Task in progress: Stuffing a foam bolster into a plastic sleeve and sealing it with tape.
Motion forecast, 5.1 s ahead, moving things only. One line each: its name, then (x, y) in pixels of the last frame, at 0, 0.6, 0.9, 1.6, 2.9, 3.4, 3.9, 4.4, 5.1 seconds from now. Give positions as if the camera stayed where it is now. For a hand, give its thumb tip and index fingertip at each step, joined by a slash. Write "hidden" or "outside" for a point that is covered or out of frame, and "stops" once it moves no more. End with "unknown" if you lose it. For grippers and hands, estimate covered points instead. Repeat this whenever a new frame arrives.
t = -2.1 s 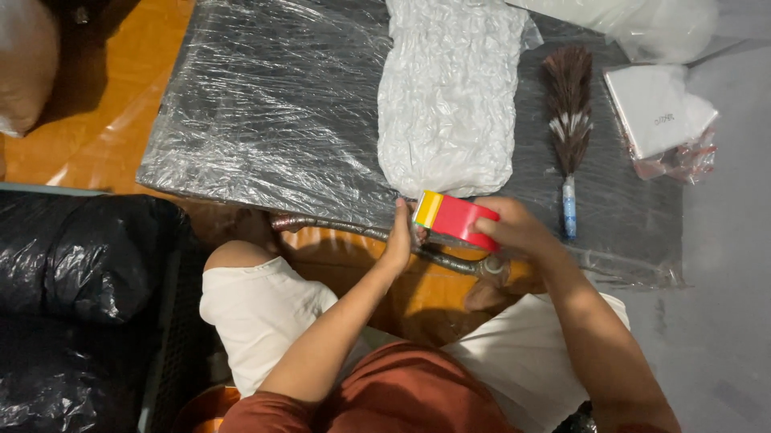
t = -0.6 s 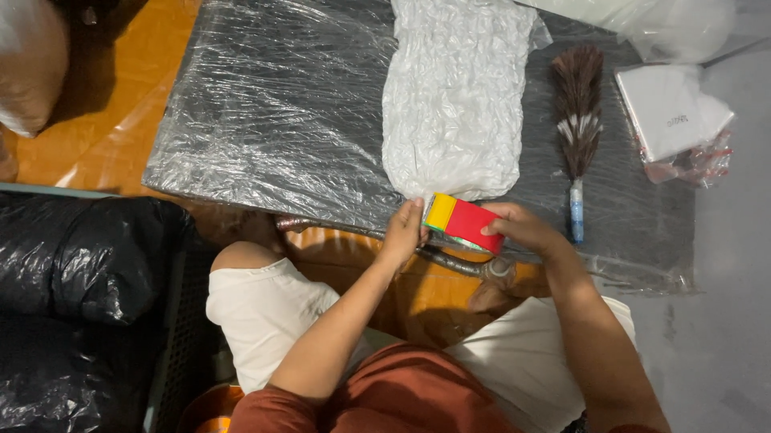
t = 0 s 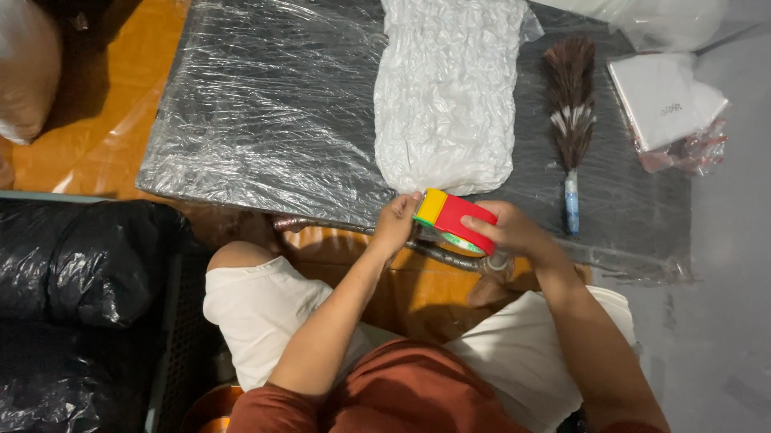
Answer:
red and yellow tape dispenser: (457, 221) (491, 251) (509, 272) (454, 304) (632, 214) stops
white compressed bolster in plastic sleeve: (447, 89) (447, 94) (443, 101) (451, 116) (446, 117) (443, 120) (441, 120) (436, 123) (432, 117)
left hand: (419, 193)/(423, 211) (422, 201)/(419, 219) (405, 197)/(407, 215) (421, 215)/(419, 233) (406, 213)/(408, 232) (404, 217)/(408, 232) (396, 223)/(400, 237) (394, 224)/(387, 240) (391, 234)/(393, 241)
right hand: (468, 223)/(469, 229) (498, 254)/(508, 262) (511, 271)/(524, 276) (452, 306)/(469, 308) (429, 247)/(423, 232) (410, 249)/(406, 236) (410, 239)/(408, 235) (377, 233)/(371, 229) (415, 231)/(433, 242)

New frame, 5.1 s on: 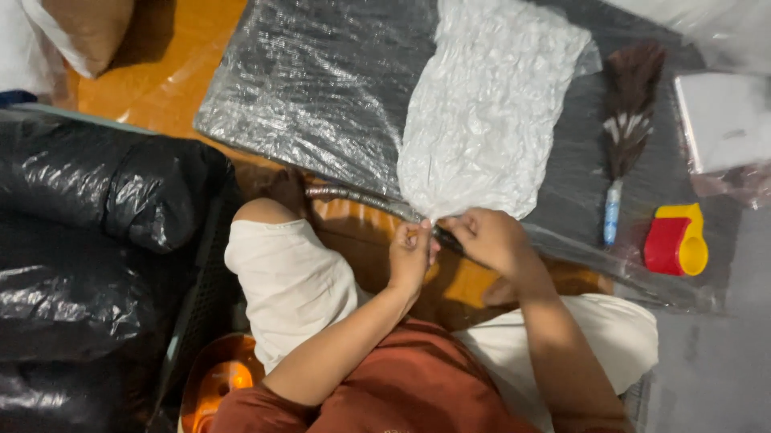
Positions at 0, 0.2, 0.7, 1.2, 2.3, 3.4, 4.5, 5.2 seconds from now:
white compressed bolster in plastic sleeve: (488, 111) (487, 108) (490, 116) (495, 123) (493, 126) (489, 133) stops
left hand: (424, 223)/(424, 230) (426, 234)/(423, 233) (429, 246)/(420, 225) (454, 248)/(451, 244) (457, 251)/(446, 245) (455, 251)/(447, 251) stops
right hand: (449, 225)/(465, 238) (391, 230)/(414, 195) (416, 232)/(418, 233) (485, 254)/(484, 249) (467, 258)/(466, 249) (477, 264)/(475, 255) (483, 263)/(485, 247) (477, 262)/(476, 246)

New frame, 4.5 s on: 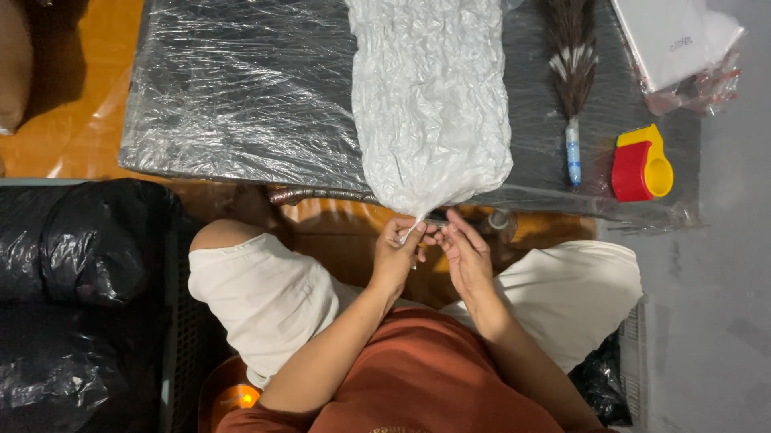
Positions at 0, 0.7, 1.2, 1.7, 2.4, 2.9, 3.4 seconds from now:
white compressed bolster in plastic sleeve: (430, 97) (430, 99) (431, 99) (429, 100) (429, 91) (430, 84) (438, 79)
left hand: (422, 222)/(418, 222) (420, 222)/(417, 223) (418, 223)/(419, 224) (408, 224)/(413, 233) (403, 227)/(406, 227) (410, 229)/(418, 228) (413, 210)/(412, 205)
right hand: (453, 229)/(453, 213) (447, 230)/(444, 214) (442, 224)/(432, 221) (409, 219)/(410, 229) (389, 212)/(404, 207) (412, 222)/(411, 215) (431, 207)/(424, 197)

